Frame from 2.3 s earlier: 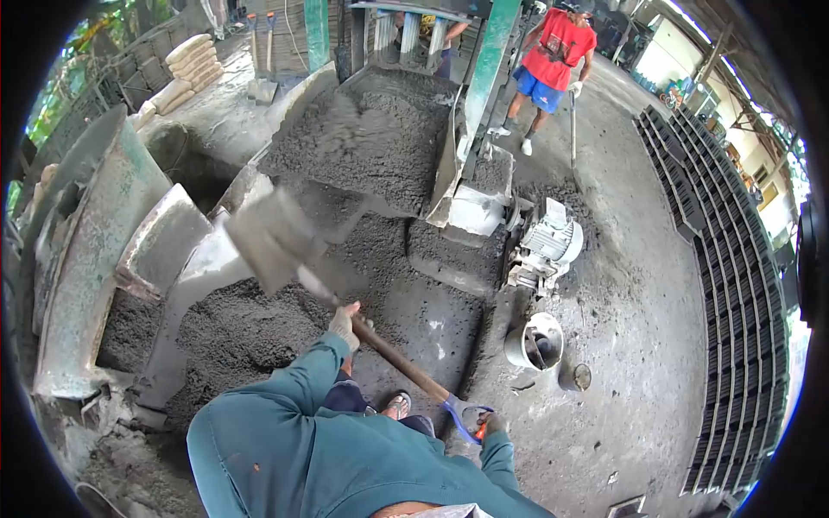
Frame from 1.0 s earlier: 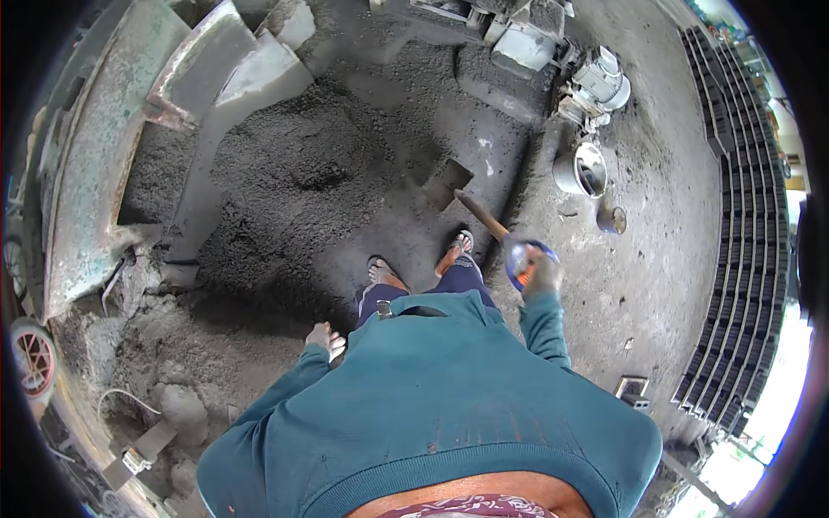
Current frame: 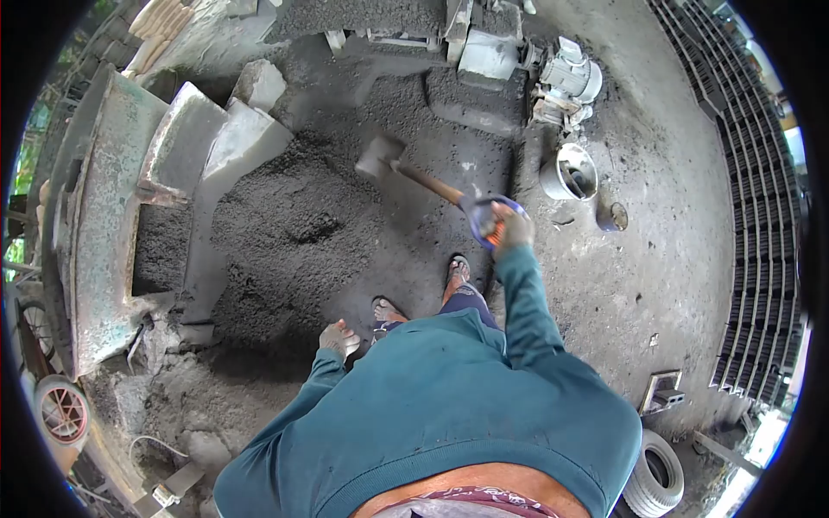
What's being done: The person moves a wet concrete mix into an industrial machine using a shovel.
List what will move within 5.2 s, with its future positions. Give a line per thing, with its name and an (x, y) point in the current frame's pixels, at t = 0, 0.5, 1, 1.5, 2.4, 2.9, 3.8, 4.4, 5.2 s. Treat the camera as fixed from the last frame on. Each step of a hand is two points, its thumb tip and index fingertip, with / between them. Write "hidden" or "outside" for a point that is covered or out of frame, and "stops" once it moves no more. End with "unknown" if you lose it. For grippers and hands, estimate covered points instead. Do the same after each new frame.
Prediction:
wooden-shafted shovel with blue and orange handle: (434, 186) (476, 242) (434, 163) (340, 50) (347, 62) (436, 126) (449, 106) (457, 88) (440, 144)
left hand: (337, 321)/(344, 326) (309, 321)/(317, 315) (348, 262)/(351, 272) (313, 312)/(317, 309) (282, 151)/(290, 158) (460, 159)/(456, 163) (448, 142)/(445, 141) (451, 112)/(449, 116) (439, 192)/(435, 191)
right hand: (495, 204)/(498, 207) (495, 291)/(505, 282) (496, 210)/(501, 198) (358, 77)/(363, 73) (388, 62)/(398, 52) (476, 179)/(481, 179) (453, 141)/(460, 145) (455, 110)/(472, 109) (454, 192)/(460, 198)

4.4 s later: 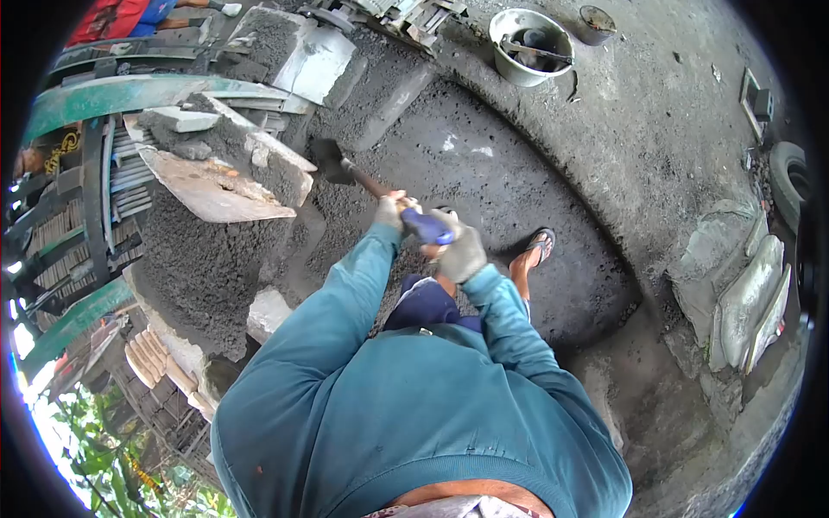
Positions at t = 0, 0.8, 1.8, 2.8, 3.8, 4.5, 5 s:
wooden-shafted shovel with blue and orange handle: (376, 189) (444, 240) (385, 204) (505, 304) (441, 355) (454, 387) (513, 380)
left hand: (400, 191)/(404, 198) (495, 261)/(490, 262) (407, 234)/(401, 246) (484, 289)/(501, 289) (397, 351)/(403, 345) (413, 352)/(420, 353) (449, 368)/(457, 368)
right hand: (427, 250)/(431, 215) (533, 317)/(535, 293) (443, 248)/(444, 243) (655, 283)/(657, 273) (590, 293)/(587, 284) (532, 334)/(540, 310) (627, 350)/(619, 359)

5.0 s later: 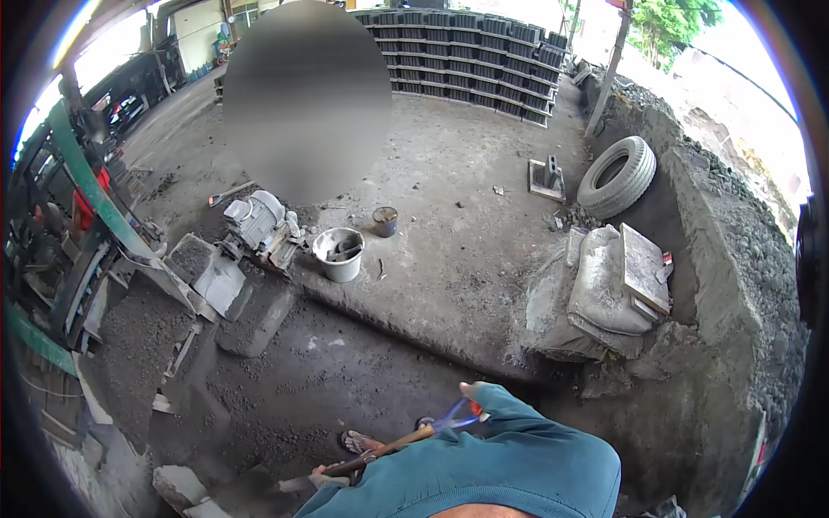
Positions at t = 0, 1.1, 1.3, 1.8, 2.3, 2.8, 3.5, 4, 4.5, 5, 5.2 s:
wooden-shafted shovel with blue and orange handle: (369, 457) (378, 474) (373, 478) (289, 431) (221, 385) (151, 352) (233, 366) (222, 374) (233, 376) (168, 345) (144, 331)
left hand: (312, 465)/(320, 466) (342, 504)/(350, 503) (338, 506)/(345, 504) (245, 429)/(252, 430) (186, 391)/(205, 379) (133, 349)/(148, 342) (196, 370)/(220, 361) (195, 364)/(221, 359) (213, 374)/(238, 367) (149, 336)/(168, 333) (128, 314)/(142, 314)
right hand: (460, 385)/(469, 402) (435, 368)/(435, 370) (417, 361)/(417, 362) (452, 372)/(452, 371) (424, 372)/(428, 377) (264, 365)/(276, 376) (439, 381)/(446, 388) (418, 401)/(416, 406) (421, 401)/(424, 411) (268, 381)/(273, 385) (211, 359)/(218, 357)

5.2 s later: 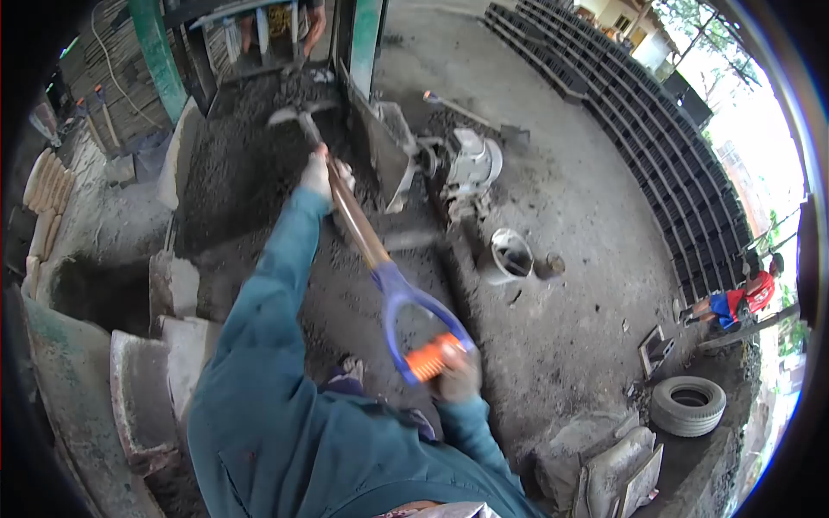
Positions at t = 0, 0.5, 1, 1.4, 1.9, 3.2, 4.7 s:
wooden-shafted shovel with blue and orange handle: (345, 201) (436, 263) (269, 168) (317, 179) (391, 349) (325, 284) (381, 347)
left hand: (319, 146)/(337, 163) (388, 226)/(455, 245) (239, 176)/(291, 155) (277, 124)/(290, 131) (377, 332)/(380, 336) (291, 303)/(294, 313) (395, 333)/(397, 346)
right hand: (446, 348)/(441, 339) (762, 344)/(767, 336) (673, 2)/(679, 6) (478, 236)/(495, 236) (555, 354)/(555, 349) (333, 327)/(332, 331) (499, 397)/(499, 397)

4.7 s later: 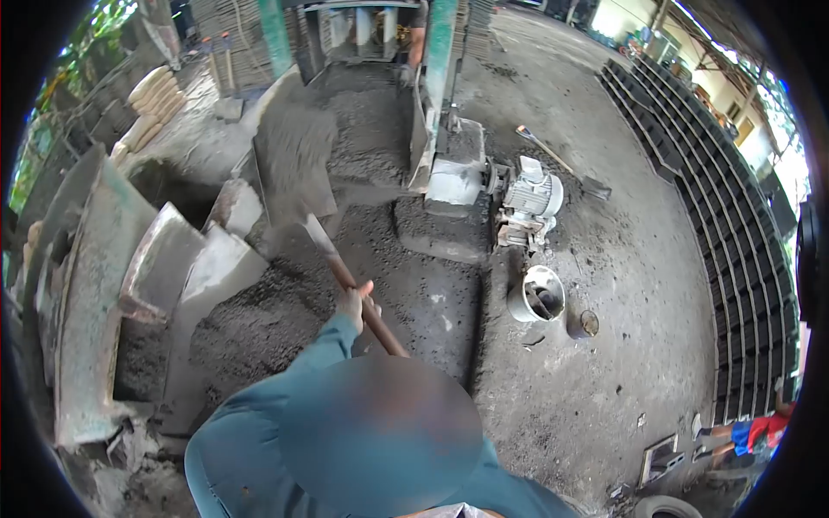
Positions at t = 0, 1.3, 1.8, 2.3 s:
wooden-shafted shovel with blue and orange handle: (356, 298) (312, 394) (441, 372) (371, 384)
left hand: (366, 283)/(364, 296) (280, 382)/(298, 386) (444, 362)/(450, 368) (366, 370)/(368, 374)
right hand: (455, 414)/(454, 414) (433, 367)/(431, 364) (544, 388)/(544, 383) (464, 414)/(467, 413)

